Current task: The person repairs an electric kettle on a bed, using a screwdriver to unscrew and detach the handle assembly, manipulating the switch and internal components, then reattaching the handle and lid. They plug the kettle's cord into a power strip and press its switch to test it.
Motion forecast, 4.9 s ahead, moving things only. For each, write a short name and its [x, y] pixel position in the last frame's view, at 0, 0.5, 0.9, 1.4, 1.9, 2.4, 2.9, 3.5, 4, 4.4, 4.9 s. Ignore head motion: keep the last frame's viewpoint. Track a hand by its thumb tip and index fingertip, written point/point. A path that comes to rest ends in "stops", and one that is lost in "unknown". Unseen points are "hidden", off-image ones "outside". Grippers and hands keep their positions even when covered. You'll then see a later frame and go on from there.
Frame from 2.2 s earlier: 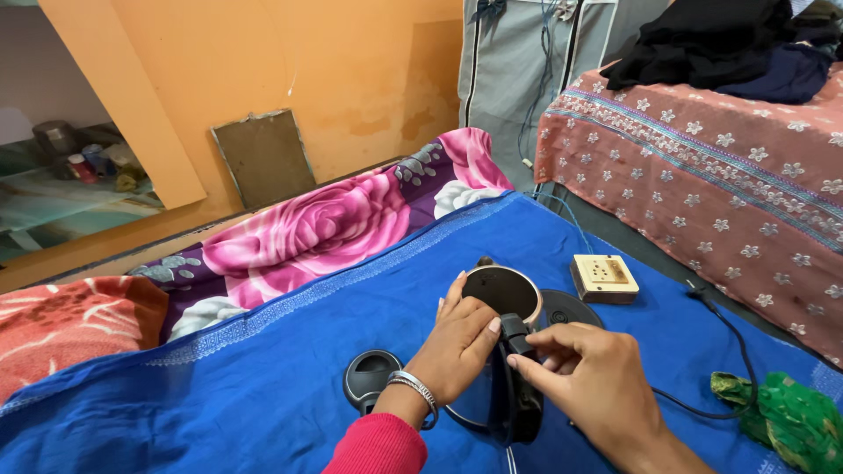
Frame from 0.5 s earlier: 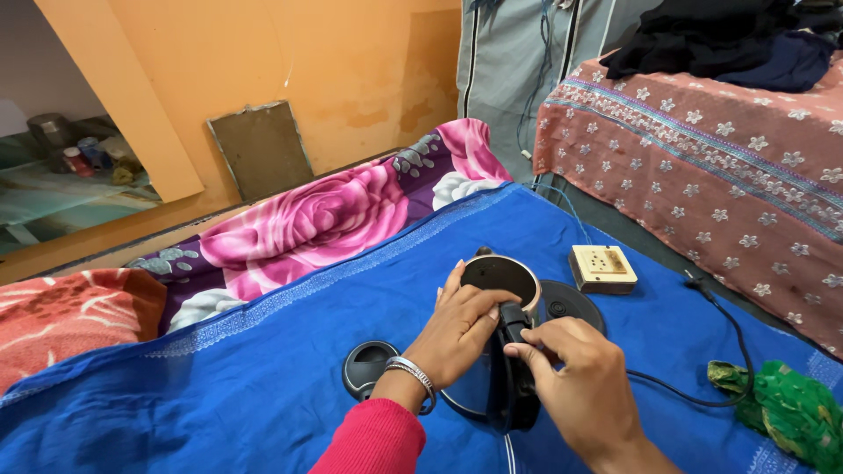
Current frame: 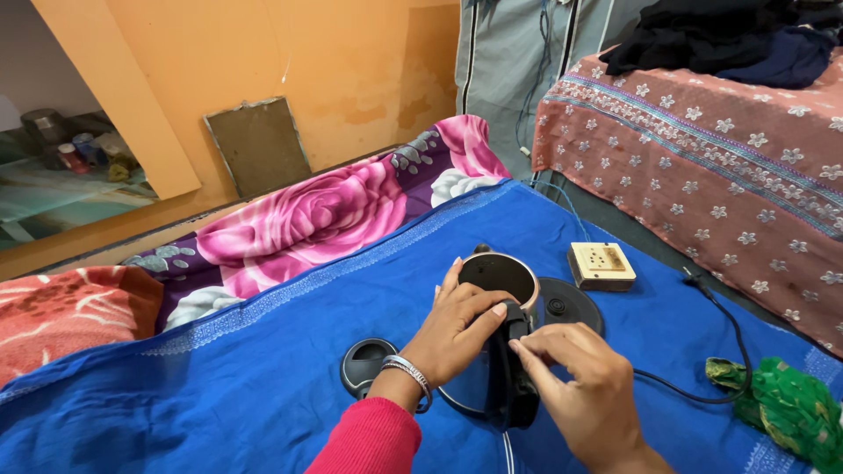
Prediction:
left hand: [500, 312]/[510, 301] [501, 312]/[510, 301] [500, 313]/[509, 302] [500, 313]/[510, 302] [501, 313]/[512, 302] [513, 364]/[503, 305] [524, 386]/[502, 313] [512, 374]/[502, 300] stops
right hand: [519, 348]/[527, 340] [519, 359]/[522, 342] [520, 364]/[520, 343] [528, 361]/[519, 339] [540, 371]/[516, 337] [524, 349]/[528, 293] [529, 343]/[505, 295] [507, 354]/[489, 291] [518, 354]/[488, 292] [523, 363]/[515, 335] [517, 354]/[522, 327]

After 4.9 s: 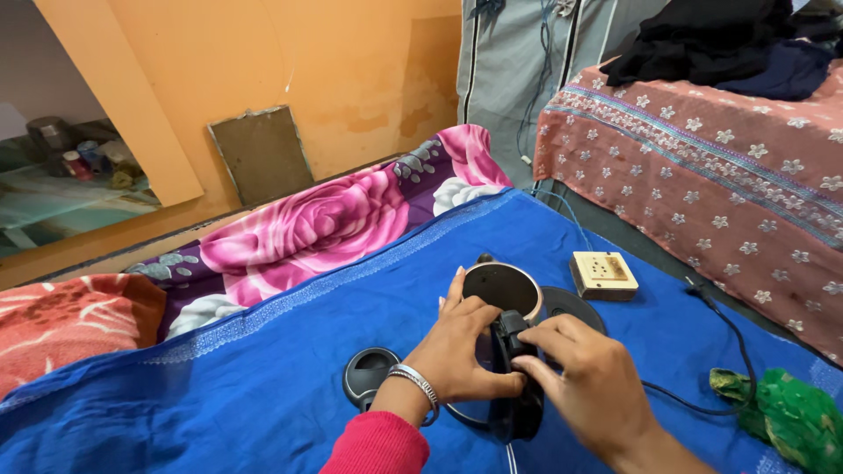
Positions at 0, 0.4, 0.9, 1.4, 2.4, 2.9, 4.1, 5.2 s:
left hand: [514, 389]/[506, 315] [512, 372]/[506, 318] [510, 367]/[502, 317] [510, 366]/[502, 313] [511, 358]/[486, 305] [504, 336]/[486, 308] [513, 330]/[492, 302] [508, 346]/[490, 322]
right hand: [521, 364]/[525, 337] [531, 362]/[543, 338] [526, 362]/[525, 347] [526, 360]/[527, 353] [513, 355]/[511, 353] [515, 364]/[519, 335] [512, 352]/[507, 355] [519, 352]/[508, 361]

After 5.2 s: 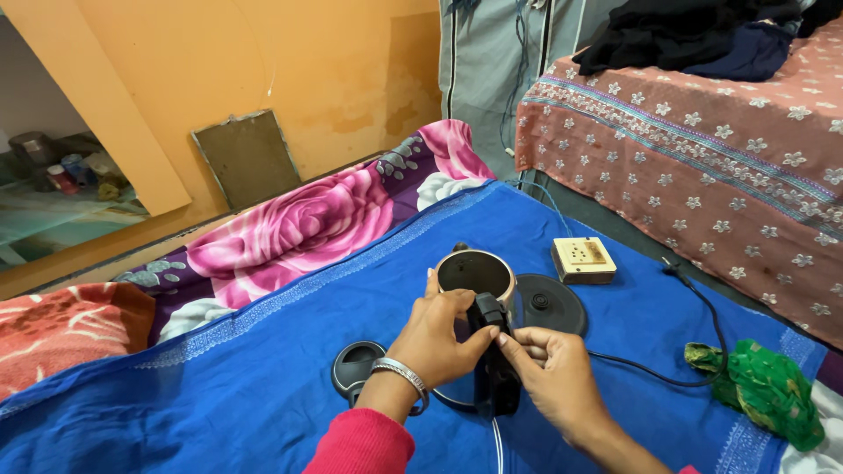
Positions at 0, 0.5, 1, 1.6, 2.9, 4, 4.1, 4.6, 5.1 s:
small black plastic switch piece: [494, 319] [497, 315] [495, 325] [523, 306] [523, 330] [509, 328] [504, 326] [496, 317] [497, 320]
left hand: [490, 332]/[473, 310] [493, 327]/[470, 291] [477, 328]/[474, 301] [484, 323]/[476, 304] [475, 309]/[482, 289] [463, 317]/[471, 293] [463, 319]/[472, 292] [465, 325]/[474, 294] [470, 324]/[473, 298]
right hand: [503, 338]/[493, 348] [503, 333]/[494, 338] [500, 339]/[520, 307] [521, 322]/[520, 303] [524, 350]/[527, 328] [507, 346]/[516, 323] [501, 345]/[512, 318] [507, 335]/[506, 316] [510, 355]/[497, 320]

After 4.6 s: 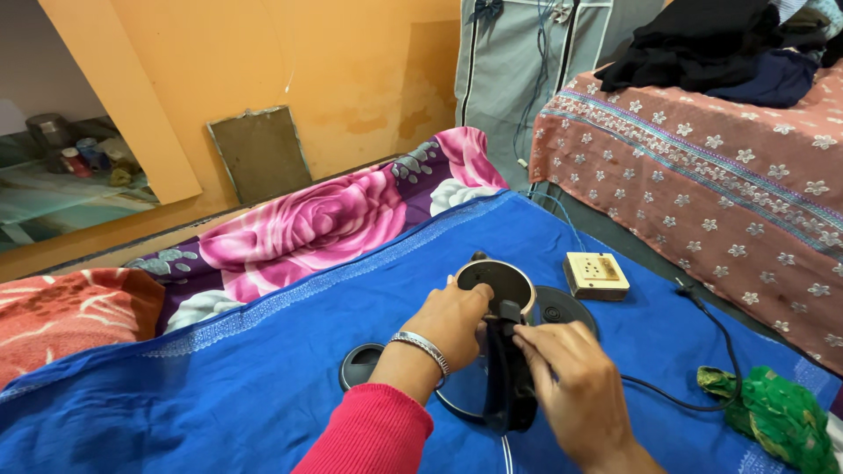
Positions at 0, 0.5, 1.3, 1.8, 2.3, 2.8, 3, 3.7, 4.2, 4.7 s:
left hand: [474, 333]/[485, 303] [480, 333]/[484, 306] [482, 334]/[492, 310] [493, 334]/[486, 296] [494, 336]/[491, 298] [479, 338]/[483, 304] [480, 340]/[484, 306] [495, 347]/[486, 309] [500, 351]/[491, 310] [500, 353]/[489, 311]
right hand: [520, 346]/[520, 327] [522, 367]/[511, 330] [522, 367]/[516, 334] [519, 367]/[517, 342] [516, 361]/[516, 339] [518, 357]/[506, 322] [517, 353]/[507, 321] [532, 348]/[512, 324] [537, 351]/[521, 326] [538, 353]/[521, 323]

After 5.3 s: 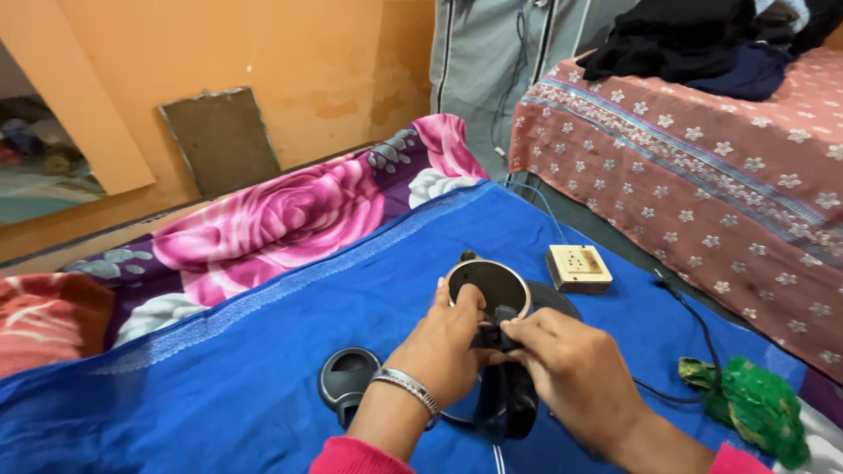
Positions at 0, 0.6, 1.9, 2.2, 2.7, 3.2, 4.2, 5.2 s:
steel electric kettle with black handle: [485, 346] [479, 346] [462, 345] [465, 346] [471, 349] [483, 341] [476, 340] [470, 337]
small black plastic switch piece: [508, 340] [576, 344] [584, 385] stops
green and yellow screwdriver: [569, 424] [569, 424] [555, 308] [550, 311] [570, 315] [611, 324] [575, 318] [559, 309]
left hand: [498, 358]/[482, 310] [521, 365]/[477, 311] [499, 411]/[464, 316] [508, 415]/[469, 317] [531, 422]/[490, 332] [545, 395]/[521, 321] [516, 392]/[498, 321] [510, 392]/[489, 319]
right hand: [518, 355]/[508, 331] [578, 340]/[572, 314] [616, 329]/[558, 294] [614, 333]/[554, 299] [598, 331]/[571, 298] [616, 345]/[594, 320] [575, 322]/[589, 307] [602, 313]/[555, 304]

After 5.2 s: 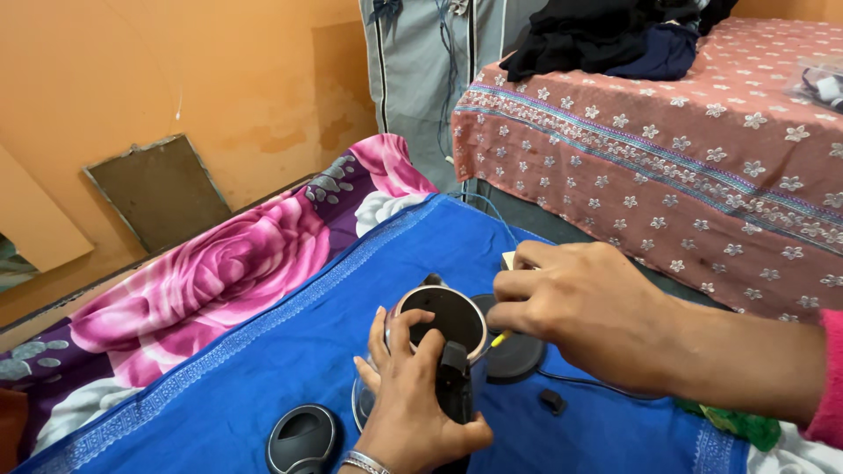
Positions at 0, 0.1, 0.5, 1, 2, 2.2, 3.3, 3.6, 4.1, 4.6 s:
green and yellow screwdriver: [504, 333] [504, 334] [506, 329] [519, 332] [510, 337] [502, 336] [499, 330] [503, 331] [489, 335] [482, 330]
left hand: [476, 424]/[446, 348] [477, 424]/[448, 345] [484, 421]/[454, 348] [481, 424]/[451, 350] [479, 423]/[437, 343] [493, 417]/[443, 342] [491, 423]/[457, 344] [498, 426]/[459, 347] [451, 361]/[445, 353] [452, 364]/[448, 349]
right hand: [549, 329]/[501, 327] [540, 330]/[508, 316] [541, 343]/[514, 329] [531, 338]/[565, 330] [523, 342]/[578, 334] [509, 349]/[516, 328] [542, 358]/[484, 329] [541, 335]/[509, 322] [525, 346]/[487, 334] [495, 338]/[476, 335]

